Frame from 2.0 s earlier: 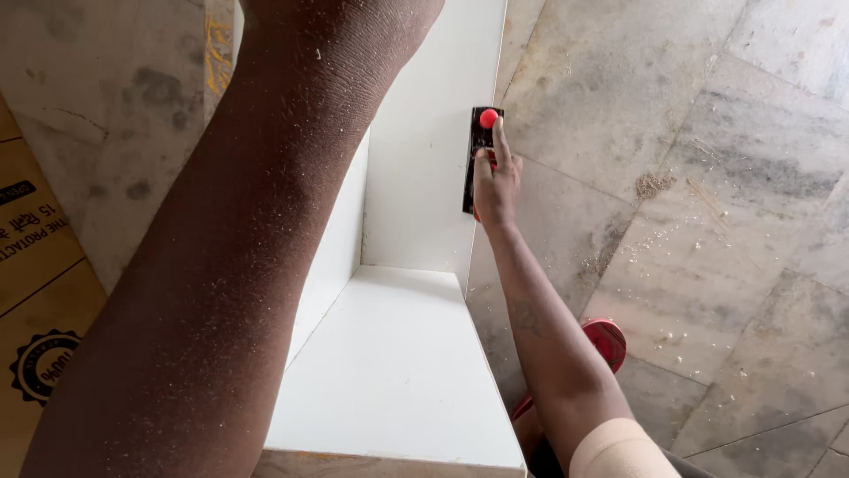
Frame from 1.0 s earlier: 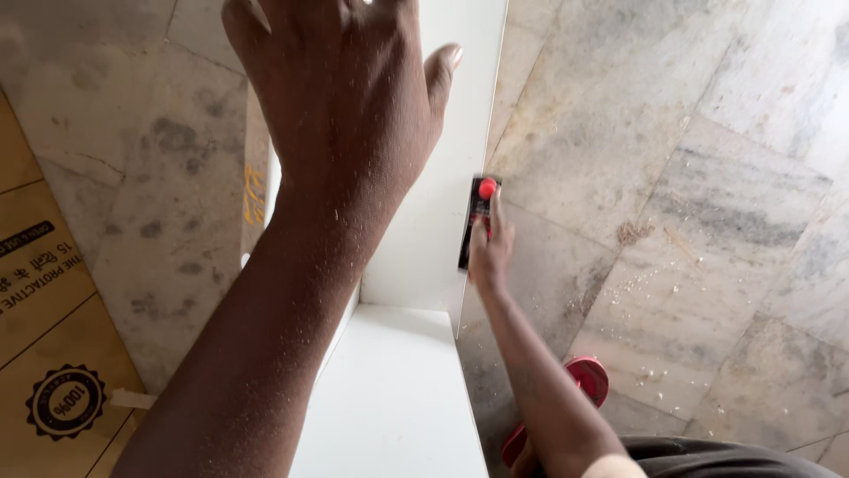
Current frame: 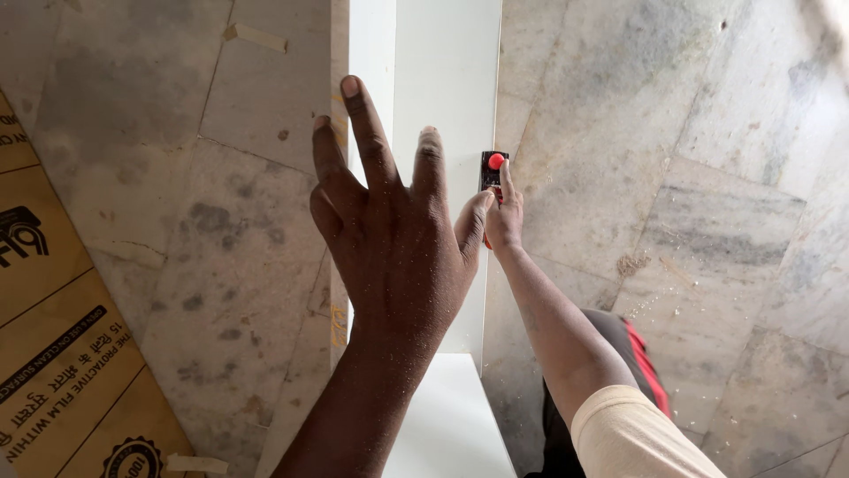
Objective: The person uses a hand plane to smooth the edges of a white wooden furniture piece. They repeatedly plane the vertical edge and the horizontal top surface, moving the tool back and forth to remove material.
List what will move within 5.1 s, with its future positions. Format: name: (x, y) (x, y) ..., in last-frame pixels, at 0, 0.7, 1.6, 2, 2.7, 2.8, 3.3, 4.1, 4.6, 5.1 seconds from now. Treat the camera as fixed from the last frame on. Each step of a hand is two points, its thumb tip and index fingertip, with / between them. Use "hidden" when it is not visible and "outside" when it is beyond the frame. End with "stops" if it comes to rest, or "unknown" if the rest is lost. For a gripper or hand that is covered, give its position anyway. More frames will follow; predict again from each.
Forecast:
black and red hand plane: (492, 195) (500, 190) (492, 209) (498, 130) (493, 228) (495, 201) (499, 107) (500, 119) (500, 110) (496, 250)
left hand: (483, 196)/(420, 136) (490, 170)/(471, 146) (481, 217)/(474, 187) (486, 150)/(477, 120) (481, 244)/(473, 215) (483, 216)/(474, 187) (488, 133)/(478, 97) (488, 136)/(479, 109) (486, 126)/(480, 96) (485, 272)/(477, 235)
right hand: (492, 191)/(508, 163) (493, 191)/(511, 160) (487, 221)/(503, 181) (490, 147)/(507, 106) (488, 242)/(502, 203) (490, 216)/(503, 176) (492, 123)/(509, 77) (493, 137)/(509, 93) (493, 121)/(510, 75) (488, 260)/(505, 220)

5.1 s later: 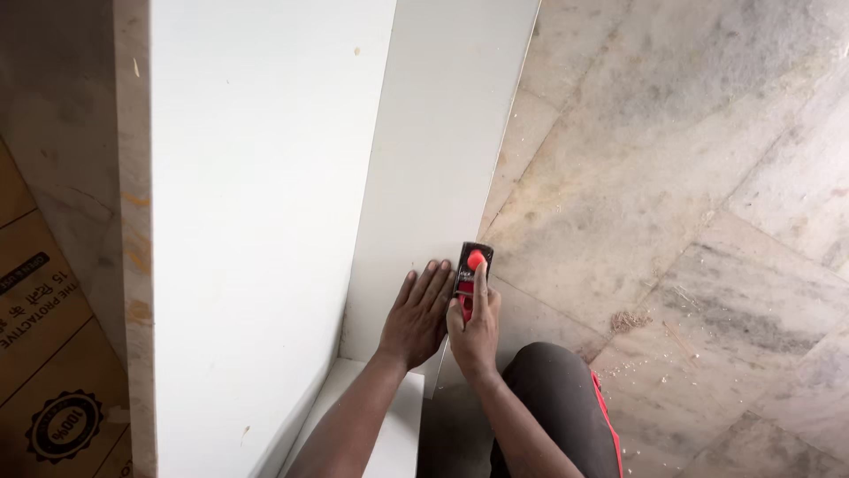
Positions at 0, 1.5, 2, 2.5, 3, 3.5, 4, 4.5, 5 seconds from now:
black and red hand plane: (470, 288) (512, 107) (504, 129) (458, 324) (473, 271) (447, 341) (497, 173) (460, 304) (518, 118)
left hand: (452, 309)/(452, 266) (494, 208)/(482, 128) (464, 213)/(455, 173) (459, 327)/(456, 282) (463, 257)/(472, 219) (449, 334)/(451, 282) (479, 175)/(488, 138) (456, 301)/(460, 262) (473, 177)/(459, 133)
right hand: (458, 298)/(487, 256) (505, 113)/(534, 63) (496, 141)/(524, 90) (447, 332)/(479, 297) (461, 284)/(487, 248) (435, 350)/(466, 309) (481, 192)/(516, 144) (451, 313)/(481, 273) (495, 134)/(540, 78)

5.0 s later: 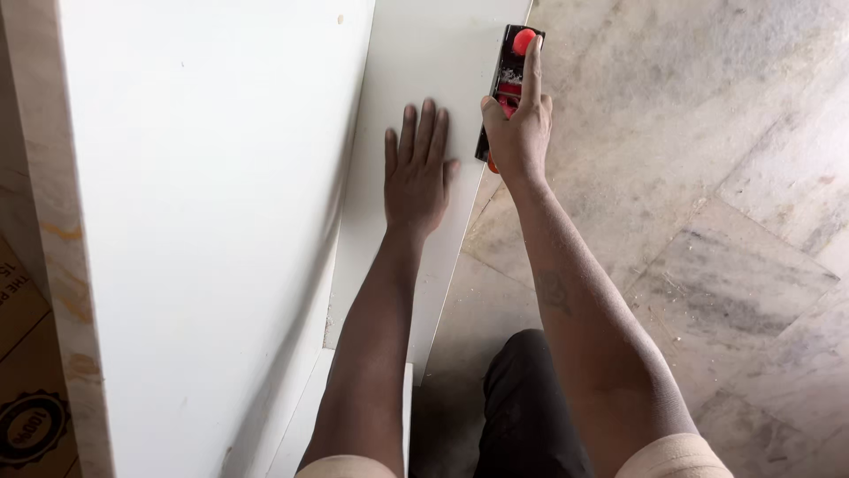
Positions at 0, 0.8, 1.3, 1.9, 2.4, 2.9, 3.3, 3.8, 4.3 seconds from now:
black and red hand plane: (512, 93) (509, 72) (508, 70) (507, 73) (515, 67) (517, 77) (510, 81) (516, 33) outside
left hand: (463, 158)/(449, 110) (459, 200)/(437, 142) (452, 191)/(439, 140) (457, 190)/(448, 147) (458, 177)/(451, 135) (460, 188)/(450, 142) (465, 102)/(466, 61) outside outside
right hand: (487, 111)/(538, 49) (488, 90)/(541, 17) (486, 92)/(540, 20) (487, 94)/(542, 21) (491, 93)/(543, 23) (493, 99)/(548, 25) (488, 94)/(551, 26) (495, 61)/outside outside

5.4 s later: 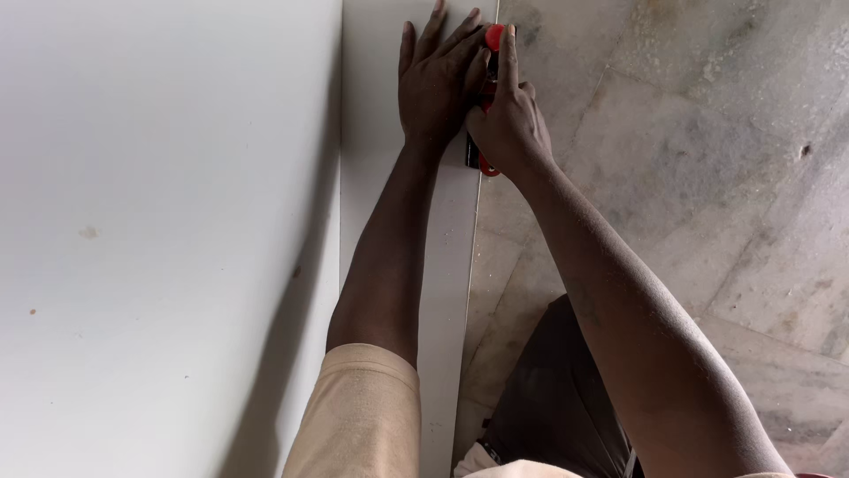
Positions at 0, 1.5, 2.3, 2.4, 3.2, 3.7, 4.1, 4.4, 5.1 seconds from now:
black and red hand plane: (491, 96) (477, 312) (478, 328) (469, 388) (467, 387) (490, 219) (474, 362) (499, 177) (485, 267)
left hand: (487, 55)/(487, 28) (472, 298)/(469, 259) (473, 317)/(468, 279) (468, 372)/(462, 332) (466, 368)/(459, 330) (482, 207)/(477, 170) (469, 347)/(462, 311) (489, 161)/(485, 123) (475, 252)/(470, 218)
right hand: (478, 111)/(519, 24) (459, 349)/(498, 271) (460, 365)/(493, 292) (452, 416)/(482, 345) (449, 413)/(482, 344) (477, 268)/(509, 187) (459, 396)/(484, 326) (482, 225)/(518, 131) (474, 312)/(500, 235)

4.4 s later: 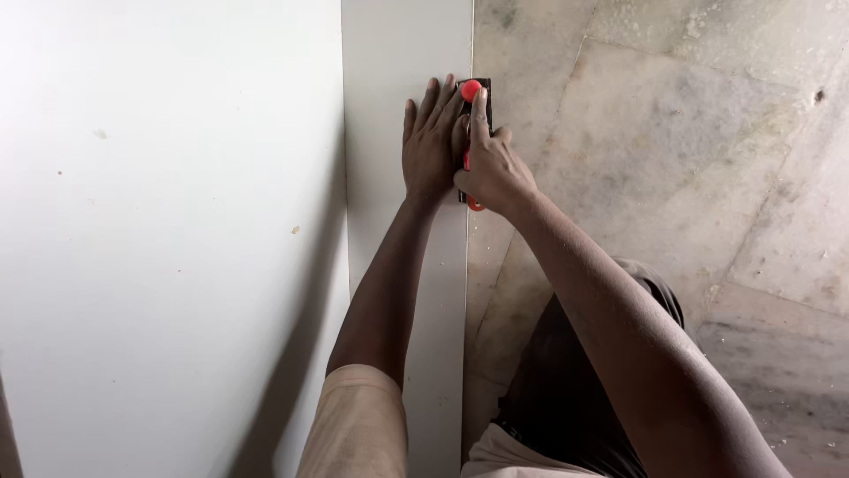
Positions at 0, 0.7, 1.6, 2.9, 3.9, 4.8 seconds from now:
black and red hand plane: (475, 139) (470, 227) (470, 205) (468, 178) (464, 296) outside
left hand: (464, 125)/(458, 91) (458, 212)/(453, 181) (459, 188)/(454, 155) (455, 163)/(450, 127) (460, 275)/(455, 240) outside
right hand: (463, 186)/(486, 94) (464, 272)/(484, 196) (465, 251)/(487, 168) (463, 224)/(486, 141) (449, 324)/(481, 250) (461, 4)/outside

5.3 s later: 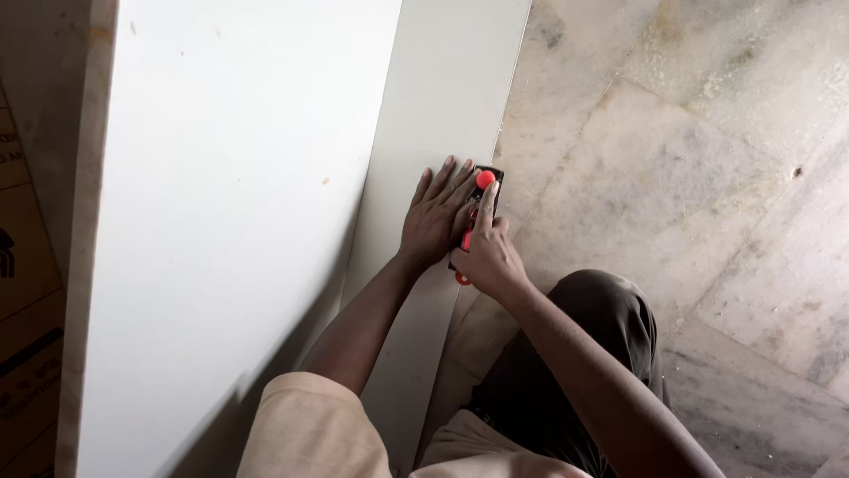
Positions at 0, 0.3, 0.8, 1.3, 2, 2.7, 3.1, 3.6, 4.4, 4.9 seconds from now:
black and red hand plane: (475, 220) (446, 331) (441, 374) (466, 253) (470, 254) (478, 247) (478, 256) (505, 143) (520, 81) (502, 143)
left hand: (472, 203)/(476, 169) (455, 327)/(441, 275) (446, 392)/(441, 350) (472, 274)/(461, 233) (482, 274)/(471, 235) (486, 266)/(476, 224) (489, 270)/(477, 225) (515, 160)/(504, 115) (531, 99)/(521, 53) (512, 160)/(501, 114)
right hand: (459, 258)/(500, 188) (475, 351)/(498, 286) (532, 382)/(538, 338) (528, 371)/(530, 331) (534, 357)/(537, 316) (506, 318)/(506, 278) (509, 318)/(510, 281) (506, 308)/(505, 278) (509, 298)/(509, 271) (499, 300)/(498, 274)

